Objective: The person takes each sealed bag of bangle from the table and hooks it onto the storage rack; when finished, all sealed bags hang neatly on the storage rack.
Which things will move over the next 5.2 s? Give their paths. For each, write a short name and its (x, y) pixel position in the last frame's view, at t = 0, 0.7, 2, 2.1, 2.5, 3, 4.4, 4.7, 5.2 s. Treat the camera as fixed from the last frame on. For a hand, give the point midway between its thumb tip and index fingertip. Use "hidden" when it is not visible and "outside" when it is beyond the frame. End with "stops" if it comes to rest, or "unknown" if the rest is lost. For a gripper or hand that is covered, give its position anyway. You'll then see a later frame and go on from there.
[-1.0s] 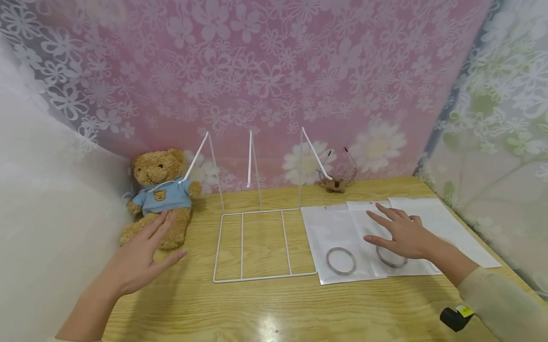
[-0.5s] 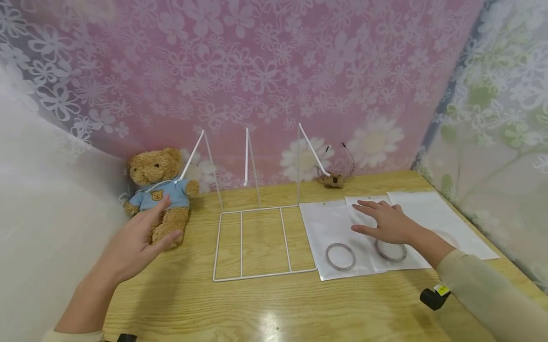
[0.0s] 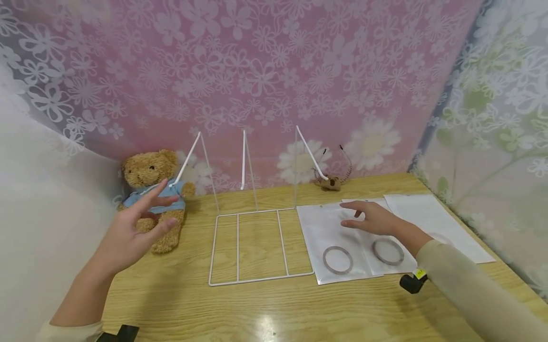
translucent sealed bag with bangle: (332, 241) (332, 241) (333, 241) (334, 241) (333, 241) (331, 235) (333, 224) (331, 217) (324, 240)
left hand: (179, 200) (190, 185) (187, 189) (188, 189) (186, 190) stops
right hand: (346, 214) (338, 205) (335, 207) (336, 207) (335, 204) (338, 197) (359, 191) (362, 193) (354, 206)

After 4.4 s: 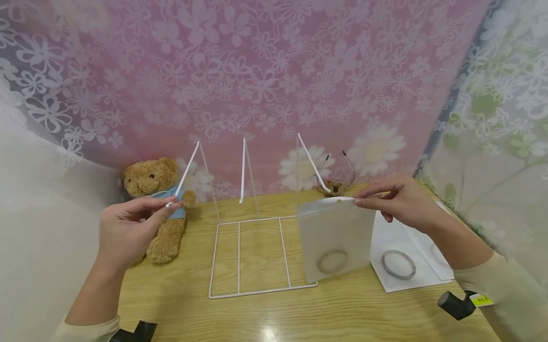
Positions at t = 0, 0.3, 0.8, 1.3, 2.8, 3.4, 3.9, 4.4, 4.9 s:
translucent sealed bag with bangle: (336, 237) (334, 230) (325, 257) (305, 261) (219, 247) (205, 241) (193, 233) (193, 229) (200, 220)
left hand: (182, 205) (182, 204) (182, 204) (181, 202) (171, 203) (125, 192) (123, 203) (138, 213) (151, 221)
right hand: (363, 201) (365, 204) (357, 218) (330, 227) (226, 213) (204, 204) (188, 195) (186, 193) (189, 188)

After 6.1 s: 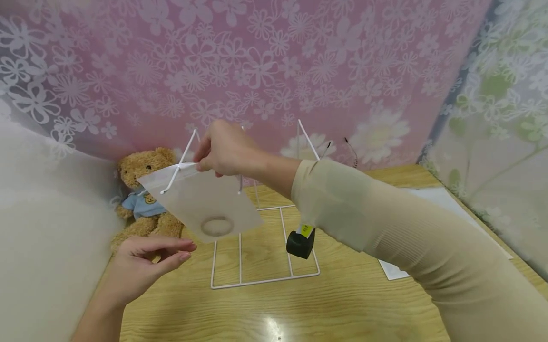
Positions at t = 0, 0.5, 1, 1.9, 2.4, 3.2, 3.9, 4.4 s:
translucent sealed bag with bangle: (202, 199) (205, 187) (206, 185) (205, 173) stops
left hand: (196, 251) (216, 269) (224, 276) (226, 279) stops
right hand: (202, 166) (209, 155) (211, 149) (215, 139) (202, 134) (197, 151) (234, 178) (285, 209)

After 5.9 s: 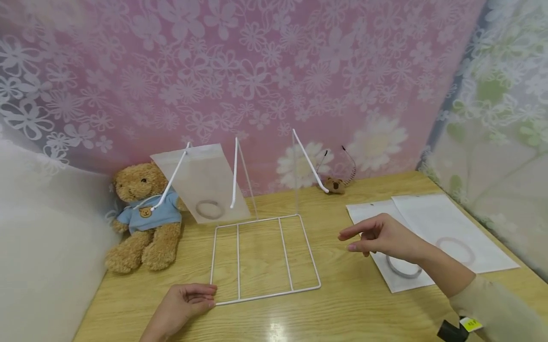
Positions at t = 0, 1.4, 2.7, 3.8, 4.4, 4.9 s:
translucent sealed bag with bangle: (392, 244) (392, 244) (388, 236) (381, 231) (363, 223) (359, 222)
right hand: (352, 242) (375, 208) (379, 206) (386, 198) (392, 195) (394, 197)

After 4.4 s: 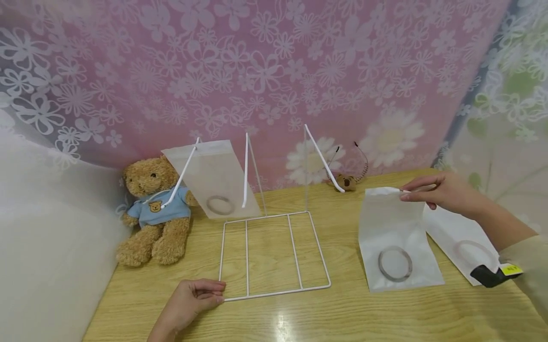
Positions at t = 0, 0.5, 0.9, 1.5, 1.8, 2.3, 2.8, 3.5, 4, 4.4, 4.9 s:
translucent sealed bag with bangle: (396, 238) (393, 240) (388, 237) (375, 246) (364, 252) (327, 260) (284, 254) (256, 240) (254, 238) (250, 235) (256, 224)
right hand: (408, 195) (410, 197) (411, 201) (399, 212) (391, 218) (351, 223) (302, 218) (263, 210) (256, 208) (254, 205) (259, 196)

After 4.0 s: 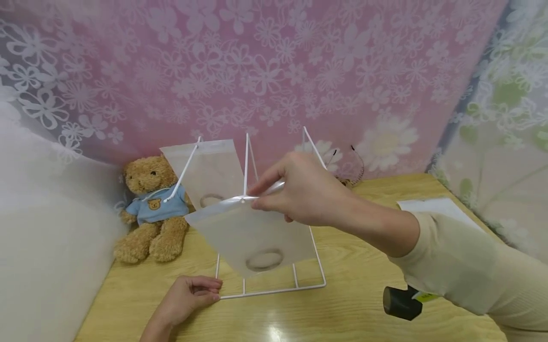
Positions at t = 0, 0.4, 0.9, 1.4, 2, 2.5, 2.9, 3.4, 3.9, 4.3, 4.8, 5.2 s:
translucent sealed bag with bangle: (254, 232) (251, 230) (256, 220) (255, 214) (248, 201) (249, 182) (247, 182) (254, 176) stops
right hand: (256, 204) (254, 202) (259, 193) (262, 181) (261, 166) (260, 152) (260, 149) (268, 137) (274, 132) (283, 148) (308, 160) (335, 166)

